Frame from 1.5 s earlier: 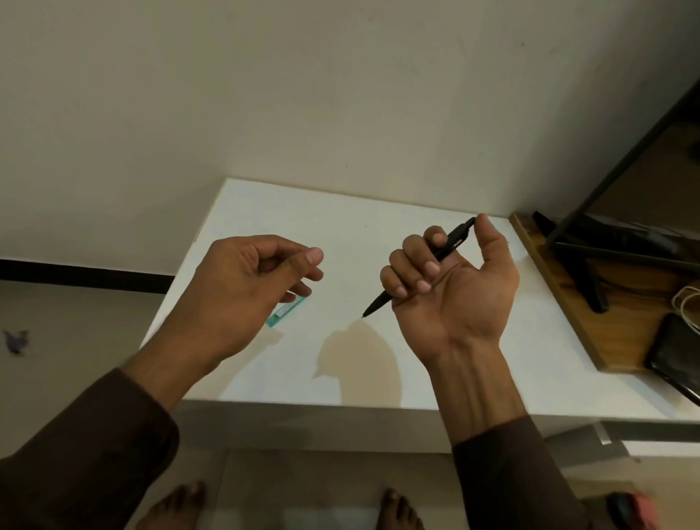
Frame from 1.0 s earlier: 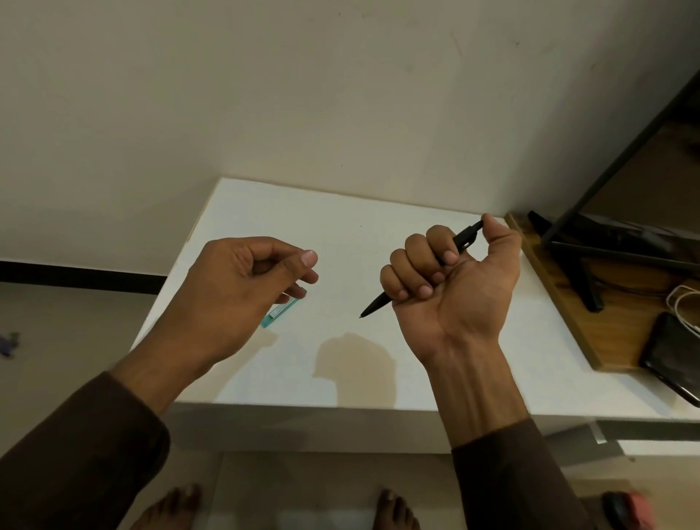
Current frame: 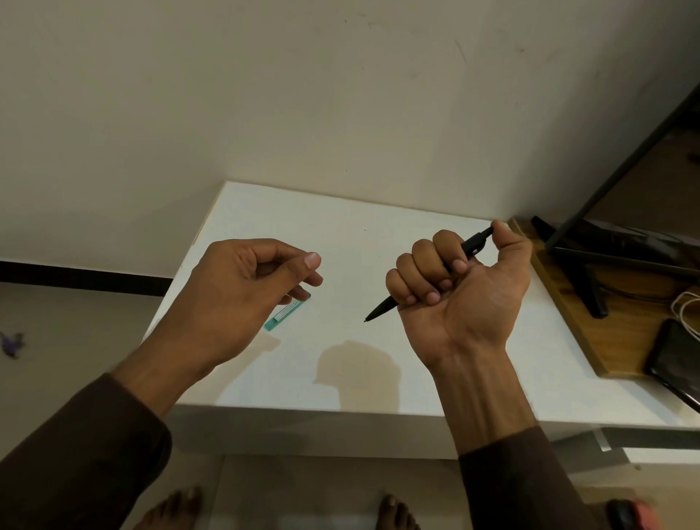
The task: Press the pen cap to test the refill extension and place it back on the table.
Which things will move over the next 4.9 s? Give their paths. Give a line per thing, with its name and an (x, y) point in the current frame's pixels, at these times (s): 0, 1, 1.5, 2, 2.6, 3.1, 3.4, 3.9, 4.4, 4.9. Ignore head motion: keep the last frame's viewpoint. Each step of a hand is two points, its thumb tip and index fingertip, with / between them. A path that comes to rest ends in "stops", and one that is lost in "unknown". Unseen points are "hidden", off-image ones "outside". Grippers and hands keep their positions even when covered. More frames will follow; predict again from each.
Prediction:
black mechanical pen: (430, 274) (437, 274) (438, 273) (442, 272) stops
left hand: (311, 254)/(318, 267) (310, 253)/(320, 268) (309, 252)/(318, 268) (311, 255)/(319, 271) (312, 257)/(319, 272) (319, 266)/(323, 270) stops
right hand: (486, 226)/(460, 275) (495, 225)/(467, 276) (498, 227)/(470, 276) (501, 227)/(471, 278) (502, 226)/(470, 276) (503, 228)/(473, 276) (503, 226)/(473, 276) (505, 227)/(473, 275) stops

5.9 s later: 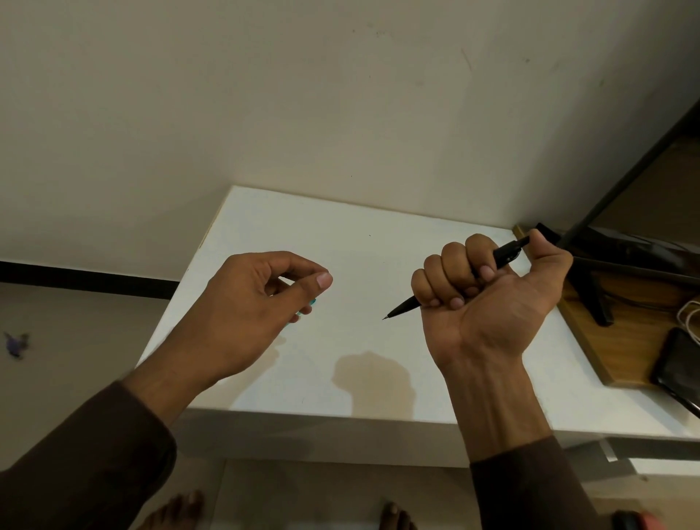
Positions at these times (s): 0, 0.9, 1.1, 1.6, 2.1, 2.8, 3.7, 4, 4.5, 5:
left hand: (323, 274)/(331, 276) (321, 274)/(327, 277) (322, 275)/(328, 278) (323, 276)/(330, 284) (303, 243)/(354, 315) (297, 245)/(380, 335) (302, 247)/(386, 339) (303, 247)/(387, 340) (302, 242)/(393, 335) (302, 241)/(390, 333)
right hand: (523, 233)/(487, 283) (525, 230)/(488, 280) (526, 233)/(487, 281) (530, 232)/(490, 280) (536, 232)/(491, 281) (526, 228)/(489, 280) (523, 228)/(489, 279) (519, 227)/(487, 281) (513, 226)/(479, 279) (518, 221)/(458, 256)

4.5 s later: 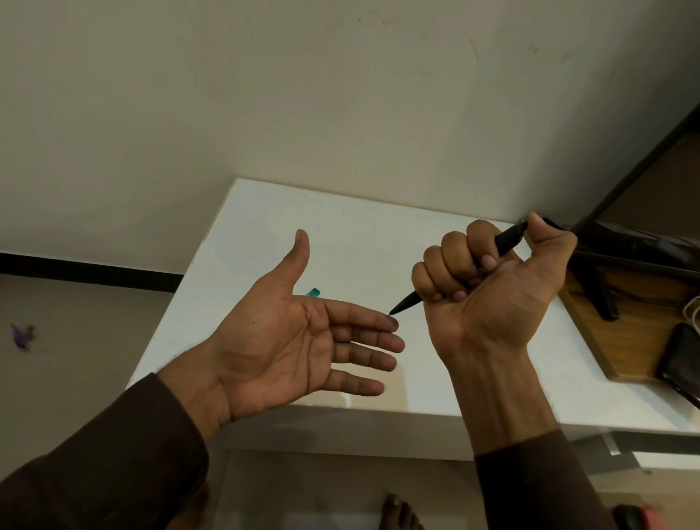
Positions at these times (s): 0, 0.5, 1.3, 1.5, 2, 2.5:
black mechanical pen: (459, 268) (455, 260) (445, 262) (419, 280) (371, 322) (361, 323)
left hand: (309, 233)/(399, 327) (308, 232)/(397, 324) (358, 327)/(327, 246) (349, 320)/(315, 244) (327, 324)/(300, 264) (297, 313)/(278, 306)
right hand: (521, 218)/(487, 271) (527, 212)/(466, 247) (471, 214)/(428, 216) (432, 227)/(402, 242) (363, 273)/(379, 282) (350, 284)/(369, 296)

